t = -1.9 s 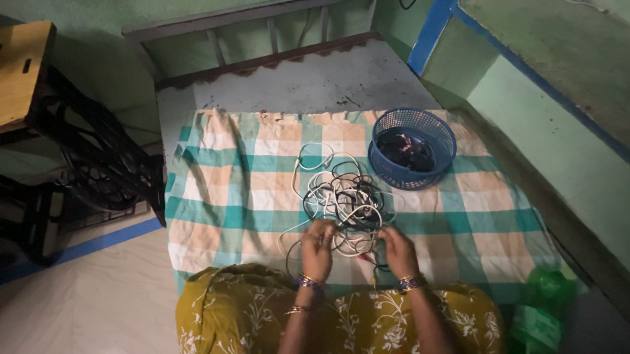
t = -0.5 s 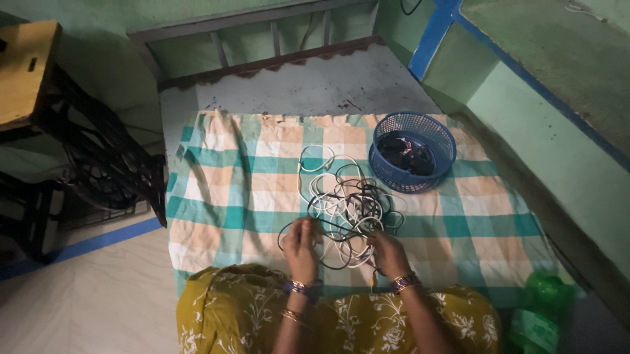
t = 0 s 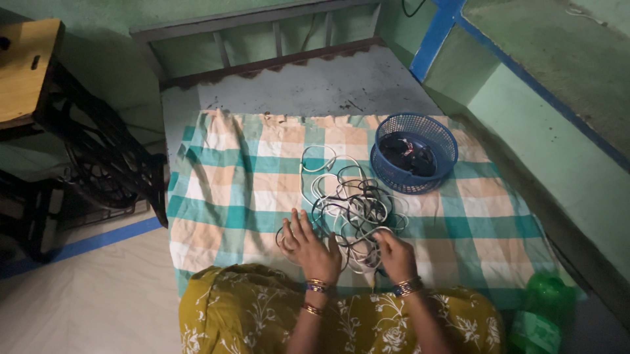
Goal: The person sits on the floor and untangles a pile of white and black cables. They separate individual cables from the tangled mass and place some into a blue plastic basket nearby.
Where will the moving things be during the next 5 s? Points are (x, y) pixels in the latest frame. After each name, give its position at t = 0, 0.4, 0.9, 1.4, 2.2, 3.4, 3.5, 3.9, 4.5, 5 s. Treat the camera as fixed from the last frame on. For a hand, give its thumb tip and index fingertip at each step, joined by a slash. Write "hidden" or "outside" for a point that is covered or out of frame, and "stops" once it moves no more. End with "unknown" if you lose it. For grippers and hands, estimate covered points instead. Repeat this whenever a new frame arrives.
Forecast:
black cable: (313, 228) (304, 232) (306, 233) (322, 243) (299, 236) (305, 223) (299, 222) stops
left hand: (333, 234)/(302, 210) (354, 247)/(357, 222) (335, 239)/(338, 239) (295, 223)/(287, 211) (349, 242)/(346, 246) (315, 226)/(311, 212) (328, 227)/(320, 207) (346, 243)/(341, 210) (345, 235)/(345, 232) (327, 226)/(325, 225)
right hand: (380, 237)/(378, 233) (371, 245)/(366, 234) (365, 258)/(363, 241) (389, 234)/(381, 223) (362, 251)/(357, 239) (376, 215)/(372, 213) (378, 228)/(375, 225) (368, 256)/(366, 252) (377, 243)/(378, 240) (363, 221)/(357, 202)

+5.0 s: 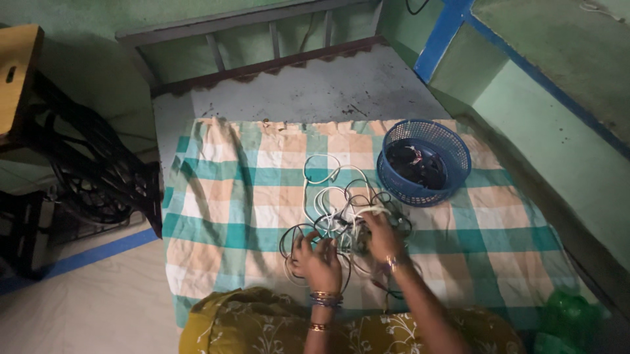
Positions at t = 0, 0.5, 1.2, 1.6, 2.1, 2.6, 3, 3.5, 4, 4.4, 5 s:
tangled bunch of white and black cables: (349, 215) (342, 201) (337, 210) (358, 212) (346, 199) (352, 211) stops
black cable: (301, 240) (299, 235) (298, 266) (311, 273) (379, 247) (347, 256) (331, 250) (324, 246) (328, 242) (366, 247) (361, 249)
left hand: (333, 243)/(331, 242) (337, 243)/(334, 243) (372, 270)/(371, 264) (370, 270)/(370, 260) (376, 249)/(374, 243) (353, 246)/(355, 250) (378, 257)/(378, 257) (372, 266)/(373, 266) (360, 258)/(364, 254) (356, 249)/(359, 247) (352, 253)/(360, 248)
right hand: (370, 234)/(364, 214) (368, 203)/(368, 183) (387, 263)/(379, 254) (415, 268)/(404, 266) (437, 257)/(431, 250) (407, 264)/(400, 267) (390, 258)/(382, 263) (376, 274)/(372, 277) (398, 254)/(395, 258) (402, 242)/(397, 248) (397, 247)/(383, 256)

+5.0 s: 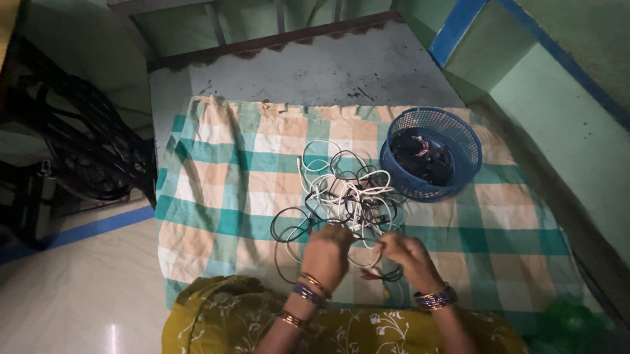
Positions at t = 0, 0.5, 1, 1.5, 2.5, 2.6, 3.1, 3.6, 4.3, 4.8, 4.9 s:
black cable: (354, 238) (345, 231) (357, 237) (354, 227) (346, 246) (351, 248) (358, 238) (360, 230) (344, 228) (358, 231) (357, 231)
left hand: (344, 242)/(352, 238) (340, 232)/(340, 210) (340, 241)/(351, 236) (331, 222)/(334, 218) (358, 251)/(361, 249) (358, 254)/(363, 252) (341, 239)/(347, 238) (328, 233)/(338, 232) (307, 216)/(302, 202) (331, 228)/(342, 228) (329, 226)/(340, 223)
right hand: (393, 238)/(378, 246) (398, 238)/(394, 247) (403, 240)/(401, 242) (408, 236)/(399, 234) (362, 260)/(368, 224) (359, 258)/(361, 238) (392, 244)/(387, 225) (399, 237)/(393, 228) (396, 238)/(391, 234) (388, 238)/(385, 236) (386, 238)/(384, 238)

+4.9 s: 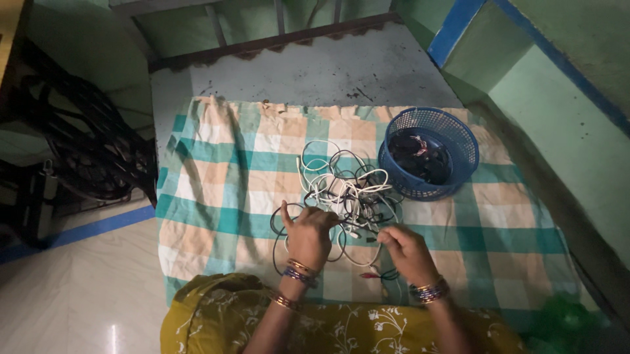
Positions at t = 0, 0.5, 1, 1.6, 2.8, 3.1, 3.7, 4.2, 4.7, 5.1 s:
black cable: (354, 227) (364, 233) (366, 241) (378, 219) (375, 221) (376, 221) (371, 235) (361, 248) (376, 222) (383, 227)
left hand: (326, 222)/(337, 220) (342, 235)/(356, 237) (359, 247)/(363, 231) (345, 231)/(354, 227) (345, 227)/(337, 219) (346, 229)/(349, 226) (361, 258)/(368, 251) (333, 231)/(342, 231) (357, 235)/(358, 229) (364, 251)/(364, 239)
right hand: (383, 234)/(381, 234) (386, 234)/(378, 229) (385, 240)/(377, 236) (410, 220)/(409, 213) (421, 224)/(403, 210) (417, 226)/(403, 207) (377, 238)/(377, 210) (369, 252)/(354, 248) (414, 232)/(394, 216) (407, 227)/(401, 206)

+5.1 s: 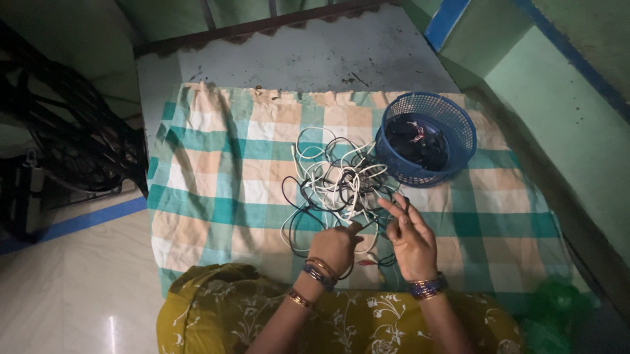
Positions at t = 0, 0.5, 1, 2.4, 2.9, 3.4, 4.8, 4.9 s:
black cable: (380, 215) (381, 221) (374, 222) (395, 227) (394, 223) (393, 221) (396, 214) (407, 210)
left hand: (361, 240)/(361, 227) (365, 251)/(371, 240) (363, 255)/(366, 242) (390, 259)/(374, 235) (374, 244)/(365, 237) (374, 262)/(372, 241) (347, 229)/(351, 217) (344, 224)/(343, 217)
right hand: (404, 215)/(398, 194) (390, 221)/(391, 192) (375, 229)/(379, 198) (418, 218)/(400, 202) (421, 220)/(399, 204) (399, 219)/(395, 196) (426, 218)/(399, 208) (436, 217)/(410, 205)

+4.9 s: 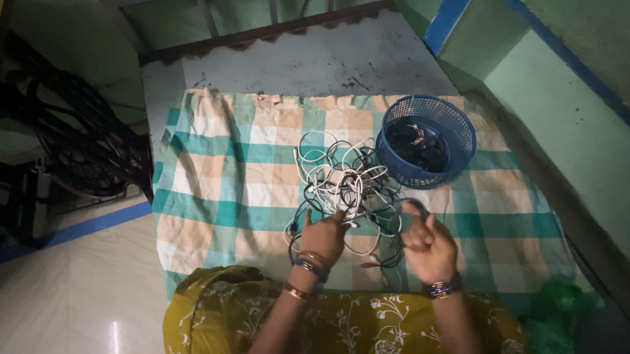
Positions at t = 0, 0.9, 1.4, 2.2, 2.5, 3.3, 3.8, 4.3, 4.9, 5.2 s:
black cable: (407, 211) (481, 200) (400, 216) (366, 250) (360, 253) (410, 212) (399, 216) (369, 236) (405, 218) (422, 213)
left hand: (346, 226)/(345, 219) (296, 195)/(287, 197) (367, 233)/(364, 219) (317, 199)/(318, 199) (315, 198)/(315, 199) (373, 238)/(377, 227) (380, 256)/(383, 241) (345, 222)/(344, 222) (357, 230)/(350, 222) (356, 217)/(344, 210)
right hand: (436, 218)/(410, 206) (509, 216)/(496, 190) (426, 215)/(403, 208) (380, 245)/(361, 253) (367, 253)/(353, 260) (436, 211)/(416, 197) (395, 216)/(398, 196) (378, 230)/(364, 243) (435, 210)/(408, 208) (455, 206)/(426, 199)

